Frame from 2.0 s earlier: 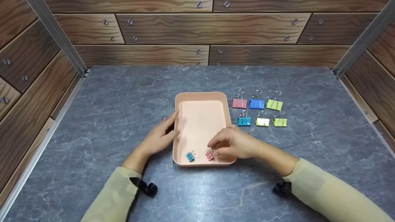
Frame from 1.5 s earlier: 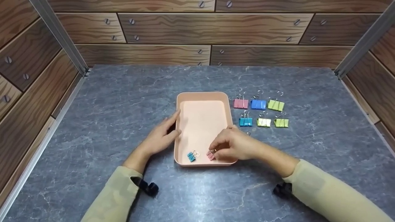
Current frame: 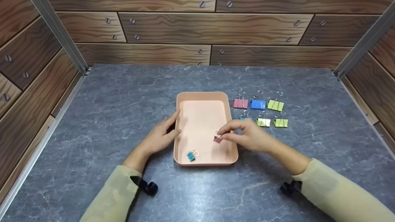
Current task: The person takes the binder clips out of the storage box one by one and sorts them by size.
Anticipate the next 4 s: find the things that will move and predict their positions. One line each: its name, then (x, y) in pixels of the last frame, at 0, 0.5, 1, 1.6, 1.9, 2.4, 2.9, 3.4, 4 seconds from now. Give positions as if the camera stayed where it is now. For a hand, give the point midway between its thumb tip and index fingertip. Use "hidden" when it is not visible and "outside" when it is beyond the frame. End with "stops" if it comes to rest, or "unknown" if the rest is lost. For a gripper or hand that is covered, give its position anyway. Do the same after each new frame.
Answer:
small pink binder clip: (218, 139) (247, 128) (262, 128) (265, 137) stops
right hand: (225, 139) (253, 126) (269, 127) (269, 135) (268, 136) (268, 136) (267, 135) (271, 130) (236, 131)

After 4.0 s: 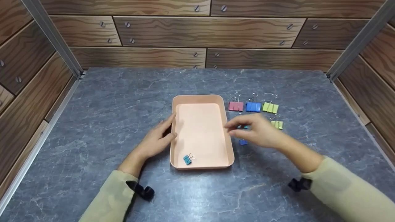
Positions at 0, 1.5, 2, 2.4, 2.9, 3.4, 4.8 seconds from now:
small teal binder clip: (188, 160) (188, 160) (188, 160) (188, 160) (188, 159) (189, 156) (268, 131)
right hand: (232, 134) (195, 157) (195, 160) (196, 160) (196, 159) (196, 155) (270, 128)

